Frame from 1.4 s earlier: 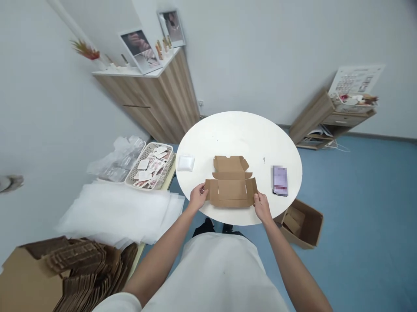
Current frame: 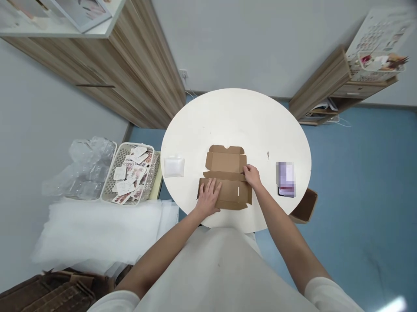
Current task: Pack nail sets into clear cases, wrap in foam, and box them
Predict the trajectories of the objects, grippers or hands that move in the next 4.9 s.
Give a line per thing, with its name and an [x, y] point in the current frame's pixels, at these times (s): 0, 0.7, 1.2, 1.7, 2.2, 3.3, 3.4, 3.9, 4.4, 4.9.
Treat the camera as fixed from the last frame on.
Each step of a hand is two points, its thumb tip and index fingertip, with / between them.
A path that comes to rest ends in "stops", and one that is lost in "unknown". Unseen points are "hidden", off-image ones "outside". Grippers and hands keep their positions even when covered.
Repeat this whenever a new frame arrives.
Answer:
brown cardboard mailer box: [225, 185] [225, 193] [222, 196] [221, 198] [218, 201] [220, 200] [222, 201] [228, 195] [235, 190] [239, 185]
left hand: [220, 211]/[221, 184] [218, 209]/[222, 184] [205, 208]/[197, 189] [208, 207]/[204, 195] [200, 205]/[202, 199] [213, 223]/[211, 188] [215, 223]/[212, 188] [222, 220]/[217, 187] [226, 207]/[217, 191] [232, 202]/[222, 185]
right hand: [245, 167]/[242, 171] [238, 194]/[246, 177] [232, 213]/[234, 190] [227, 215]/[230, 192] [225, 226]/[227, 196] [240, 209]/[242, 199] [238, 208]/[239, 200] [245, 203]/[245, 200] [252, 201]/[252, 193] [249, 192]/[255, 184]

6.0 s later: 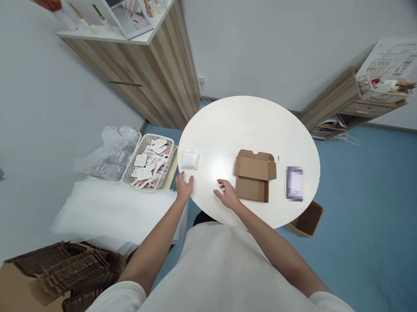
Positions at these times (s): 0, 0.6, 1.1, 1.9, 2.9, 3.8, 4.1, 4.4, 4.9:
brown cardboard mailer box: [253, 180] [253, 180] [253, 180] [253, 180] [256, 179] [256, 185] [255, 194] stops
white foam-wrapped packet: [190, 159] [191, 161] [211, 169] [255, 187] [257, 193] [257, 193] hidden hidden hidden
left hand: [192, 176]/[185, 171] [187, 167]/[186, 162] [205, 173]/[205, 168] [249, 196]/[247, 182] [240, 178]/[235, 169] [232, 170]/[242, 172] [240, 184]/[242, 184] [242, 199]/[240, 191] [247, 210]/[240, 190]
right hand: [217, 190]/[217, 180] [194, 168]/[197, 163] [218, 177]/[219, 172] [259, 195]/[257, 189] [276, 182]/[278, 176] [290, 179]/[268, 178] [280, 194]/[268, 187] [264, 204]/[262, 195] [263, 215]/[267, 197]

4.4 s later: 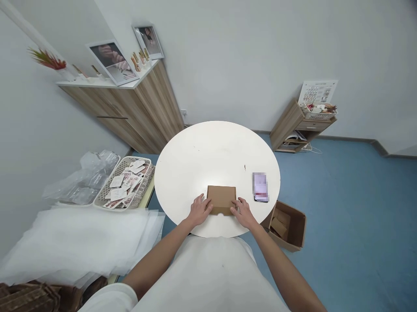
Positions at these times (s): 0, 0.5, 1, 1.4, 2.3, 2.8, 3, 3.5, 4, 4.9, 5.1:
brown cardboard mailer box: [222, 198] [220, 200] [221, 199] [222, 199] [219, 204] [219, 206] [219, 206] [238, 216] [315, 238] hidden hidden
left hand: [211, 205]/[211, 200] [215, 215]/[209, 198] [208, 198]/[205, 190] [208, 200]/[207, 191] [204, 205]/[205, 198] [208, 210]/[206, 205] [211, 210]/[204, 202] [229, 214]/[226, 202] [304, 235]/[299, 218] [253, 219]/[248, 211] [221, 224]/[218, 216]
right hand: [232, 208]/[232, 201] [230, 218]/[234, 201] [240, 197]/[236, 192] [239, 197]/[236, 193] [234, 206]/[234, 199] [234, 210]/[235, 205] [233, 210]/[237, 204] [252, 223]/[255, 216] [327, 252]/[332, 250] [276, 214]/[271, 211] [243, 214]/[239, 210]

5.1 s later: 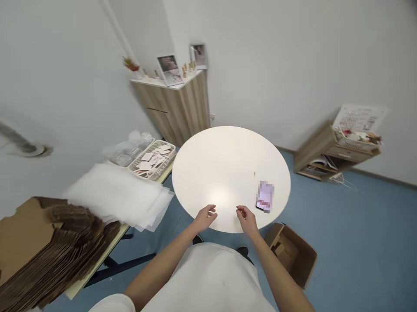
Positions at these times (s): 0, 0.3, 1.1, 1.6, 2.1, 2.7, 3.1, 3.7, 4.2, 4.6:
nail set card: hidden hidden hidden [154, 162] [150, 162] [164, 179] [190, 187] [217, 191] [213, 193] [212, 191]
left hand: [217, 214]/[216, 207] [173, 213]/[174, 207] [146, 167]/[149, 169] [150, 161]/[154, 164] [141, 161]/[147, 162] [158, 181]/[158, 178] [185, 186]/[187, 181] [212, 190]/[213, 192] [210, 186]/[213, 184] [208, 181]/[210, 180]
right hand: [238, 211]/[236, 208] [190, 210]/[189, 208] [158, 165]/[159, 162] [156, 163]/[158, 162] [152, 164]/[154, 160] [164, 183]/[168, 178] [195, 187]/[196, 189] [219, 195]/[219, 196] [218, 196]/[218, 184] [213, 200]/[218, 183]

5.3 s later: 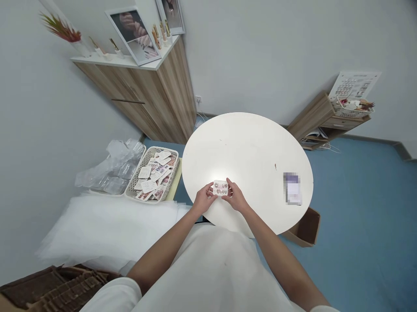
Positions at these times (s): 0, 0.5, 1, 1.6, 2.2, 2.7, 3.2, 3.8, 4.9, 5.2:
nail set card: [221, 188] [199, 188] [196, 184] [195, 174] stops
left hand: [217, 196]/[215, 183] [198, 195]/[195, 185] [194, 199]/[194, 189] [192, 190]/[192, 180] [193, 190]/[191, 180] [198, 210]/[195, 199] [182, 242]/[181, 232] [123, 219]/[118, 210] [100, 179]/[93, 175] [108, 181]/[101, 175]
right hand: [223, 197]/[226, 178] [201, 194]/[205, 181] [200, 196]/[202, 187] [197, 190]/[198, 182] [197, 191]/[198, 181] [205, 205]/[204, 193] [201, 222]/[195, 220] [140, 214]/[138, 209] [107, 174]/[107, 166] [108, 174]/[107, 167]

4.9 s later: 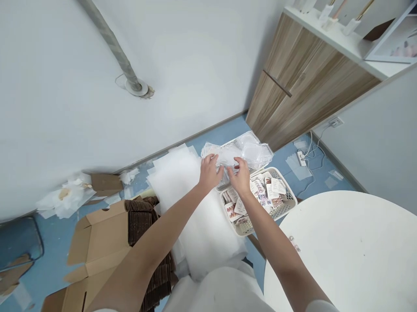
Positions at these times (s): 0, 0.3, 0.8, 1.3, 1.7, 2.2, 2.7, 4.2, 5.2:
clear plastic case: hidden hidden [228, 166] [230, 170] [237, 222] outside outside outside outside
left hand: [222, 167]/[219, 156] [224, 172]/[223, 160] [225, 176]/[226, 163] [222, 176]/[218, 166] [227, 219]/[223, 203] outside outside outside outside
right hand: [230, 168]/[234, 158] [231, 169]/[233, 159] [231, 169]/[233, 159] [238, 174]/[241, 168] [247, 233]/[254, 222] outside outside outside outside

